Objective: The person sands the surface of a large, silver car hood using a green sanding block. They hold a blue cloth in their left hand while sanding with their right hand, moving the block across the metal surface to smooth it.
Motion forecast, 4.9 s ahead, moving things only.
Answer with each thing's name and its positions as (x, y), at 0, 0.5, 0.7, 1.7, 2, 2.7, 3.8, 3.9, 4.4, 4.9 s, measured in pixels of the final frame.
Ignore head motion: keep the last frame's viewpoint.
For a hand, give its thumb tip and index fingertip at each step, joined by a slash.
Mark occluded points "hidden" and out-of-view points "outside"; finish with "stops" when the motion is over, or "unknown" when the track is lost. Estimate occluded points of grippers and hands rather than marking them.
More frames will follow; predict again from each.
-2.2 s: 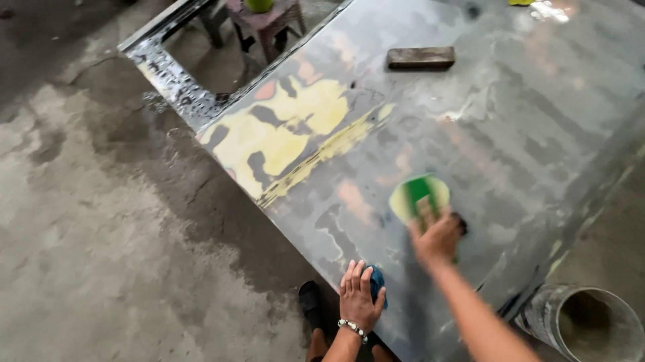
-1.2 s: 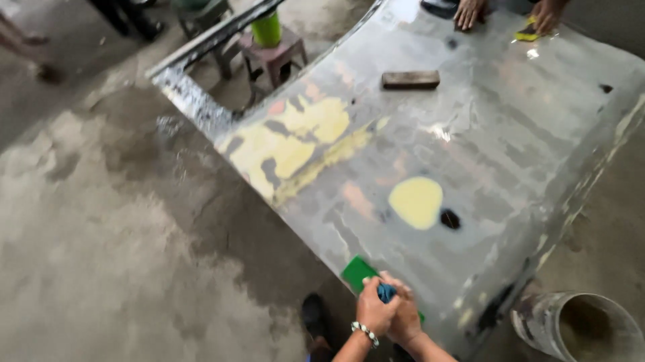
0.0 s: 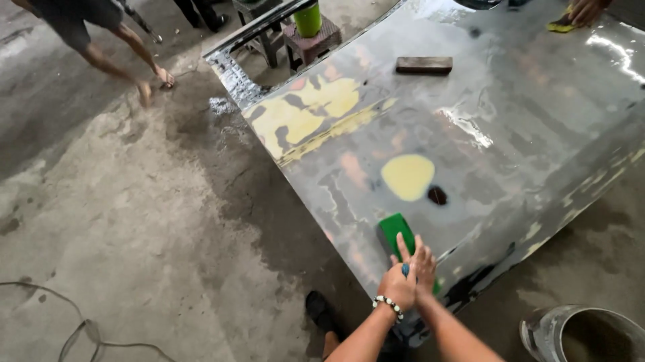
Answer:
green sanding block: (403, 243) (392, 255) (374, 272) (422, 249) (401, 271) (386, 272) (403, 258) (403, 256) (409, 253) (395, 262)
blue cloth: (405, 269) (390, 277) (383, 282) (386, 283) (388, 295) (381, 290) (385, 286) (385, 286) (383, 289) (380, 293)
left hand: (415, 266)/(410, 274) (398, 285)/(385, 264) (392, 289)/(379, 271) (386, 299)/(381, 274) (385, 300)/(382, 276) (378, 298)/(376, 279) (392, 288)/(380, 277) (394, 287)/(381, 276) (393, 289)/(379, 280) (391, 291)/(375, 283)
right hand: (393, 259)/(400, 236) (397, 271)/(390, 247) (384, 297)/(384, 271) (406, 276)/(408, 249) (402, 290)/(397, 260) (393, 290)/(388, 264) (397, 284)/(394, 256) (395, 276)/(399, 250) (400, 272)/(405, 249) (391, 285)/(403, 259)

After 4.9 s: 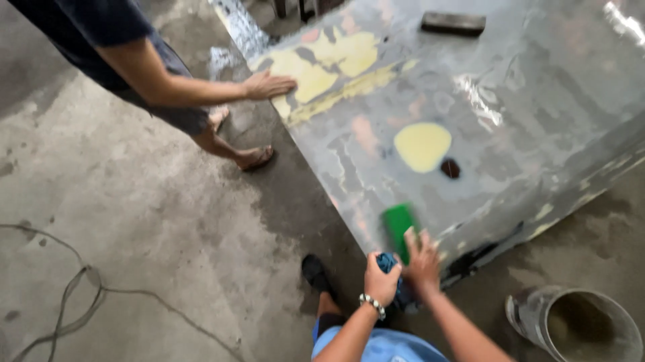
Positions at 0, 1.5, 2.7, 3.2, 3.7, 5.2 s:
green sanding block: (404, 233) (395, 237) (488, 161) (490, 154) (474, 155) (428, 188)
blue cloth: (387, 264) (385, 252) (450, 219) (451, 229) (446, 231) (388, 219)
left hand: (399, 263)/(382, 254) (398, 258)/(383, 245) (460, 224)/(438, 215) (459, 228)/(440, 223) (455, 231)/(435, 226) (392, 225)/(377, 207)
right hand: (398, 256)/(412, 231) (403, 264)/(414, 238) (473, 199)/(477, 174) (479, 182)/(485, 157) (471, 183)/(474, 157) (428, 212)/(434, 188)

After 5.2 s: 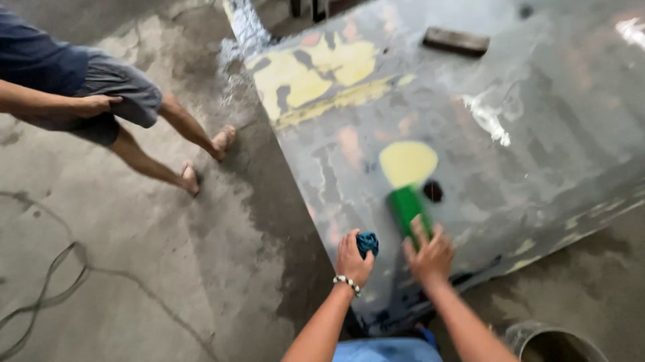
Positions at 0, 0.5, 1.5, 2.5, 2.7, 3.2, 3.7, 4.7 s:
green sanding block: (413, 217) (409, 228) (411, 204) (403, 226) (374, 225) (323, 211) (394, 142) (326, 125)
blue cloth: (367, 243) (371, 241) (373, 245) (360, 245) (337, 262) (298, 240) (338, 162) (338, 162)
left hand: (370, 250)/(358, 230) (372, 245)/(359, 216) (372, 246)/(360, 218) (362, 248)/(354, 230) (342, 259)/(336, 254) (302, 241)/(299, 230) (324, 179)/(310, 153) (287, 165)/(298, 138)
right hand: (409, 242)/(419, 219) (410, 251)/(418, 228) (419, 227)/(426, 206) (390, 255)/(400, 231) (372, 245)/(387, 226) (324, 233)/(331, 210) (376, 160)/(394, 145) (308, 141)/(326, 123)

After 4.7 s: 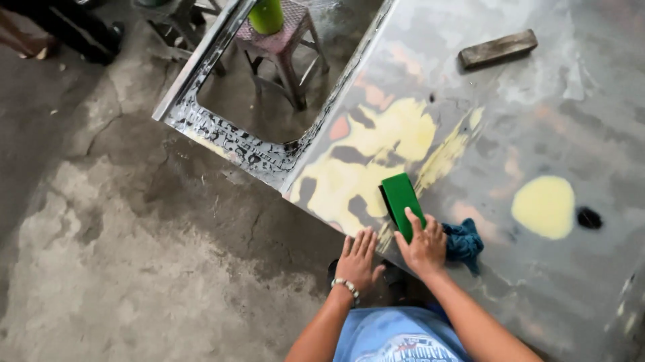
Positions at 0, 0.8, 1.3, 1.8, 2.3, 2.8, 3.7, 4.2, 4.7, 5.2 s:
green sanding block: (405, 207) (410, 217) (399, 226) (396, 225) (392, 241) (405, 214) (393, 230) (385, 247) (384, 256) (392, 234)
left hand: (383, 268)/(373, 232) (384, 260)/(384, 228) (367, 247)/(346, 200) (359, 244)/(348, 201) (360, 239)/(350, 197) (353, 227)/(349, 197) (346, 228)/(349, 196) (346, 234)/(349, 198) (345, 227)/(351, 199) (345, 227)/(358, 203)
right hand: (396, 233)/(408, 207) (396, 239)/(418, 216) (382, 234)/(392, 207) (368, 227)/(386, 201) (374, 240)/(383, 213) (385, 217)/(397, 193) (371, 237)/(382, 209) (366, 247)/(373, 219) (366, 250)/(374, 222) (373, 240)/(378, 211)

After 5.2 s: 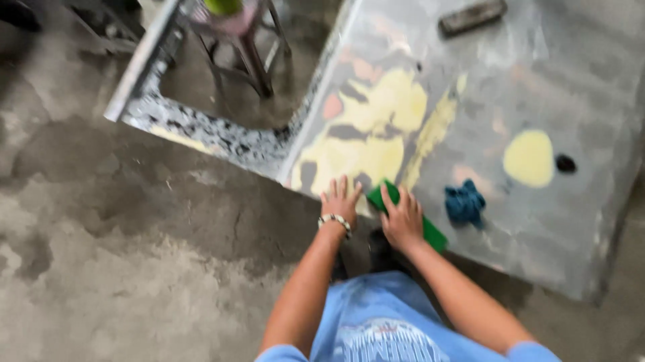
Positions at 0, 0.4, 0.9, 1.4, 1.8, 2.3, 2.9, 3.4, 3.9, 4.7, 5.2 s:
green sanding block: (400, 211) (399, 206) (397, 195) (393, 178) (400, 178) (410, 219) (401, 202) (414, 220) (411, 221) (405, 215) (395, 206)
left hand: (349, 212)/(359, 186) (350, 215)/(357, 186) (368, 220)/(342, 182) (368, 215)/(339, 177) (369, 220)/(337, 180) (366, 225)/(337, 184) (348, 214)/(338, 180) (354, 224)/(338, 186) (352, 224)/(339, 187) (351, 224)/(339, 187) (352, 218)/(339, 187)
right hand: (381, 220)/(383, 191) (380, 218)/(379, 190) (376, 203)/(374, 179) (378, 197)/(376, 177) (380, 187)/(376, 165) (388, 225)/(379, 204) (382, 214)/(372, 192) (389, 229)/(379, 208) (389, 232)/(378, 211) (383, 226)/(371, 205) (374, 216)/(366, 193)

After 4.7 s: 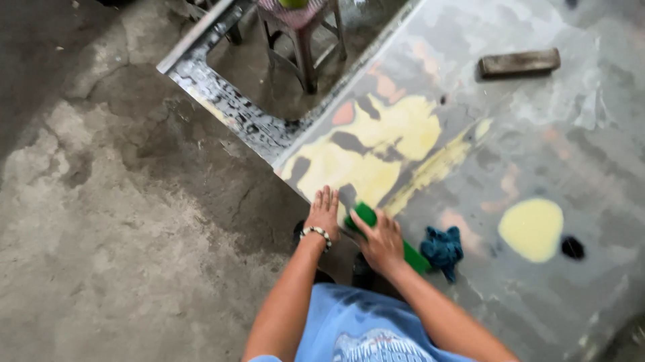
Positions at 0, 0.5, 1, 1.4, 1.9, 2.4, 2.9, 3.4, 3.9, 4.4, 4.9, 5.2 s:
green sanding block: (381, 233) (375, 221) (392, 219) (383, 211) (373, 198) (378, 220) (381, 228) (379, 220) (378, 225) (375, 240) stops
left hand: (333, 226)/(333, 188) (336, 222)/(332, 188) (373, 244)/(371, 211) (359, 232)/(339, 193) (352, 227)/(338, 188) (342, 218)/(342, 187) (343, 228)/(336, 189) (344, 229)/(337, 192) (338, 223)/(344, 198) (339, 225)/(343, 198) (341, 223)/(345, 201) (334, 222)/(344, 201)
right hand: (357, 237)/(351, 213) (352, 224)/(350, 200) (395, 188)/(382, 189) (363, 214)/(368, 188) (356, 207)/(356, 186) (359, 225)/(357, 199) (360, 229)/(356, 206) (356, 227)/(354, 204) (357, 227)/(359, 203) (355, 229)/(359, 206) stops

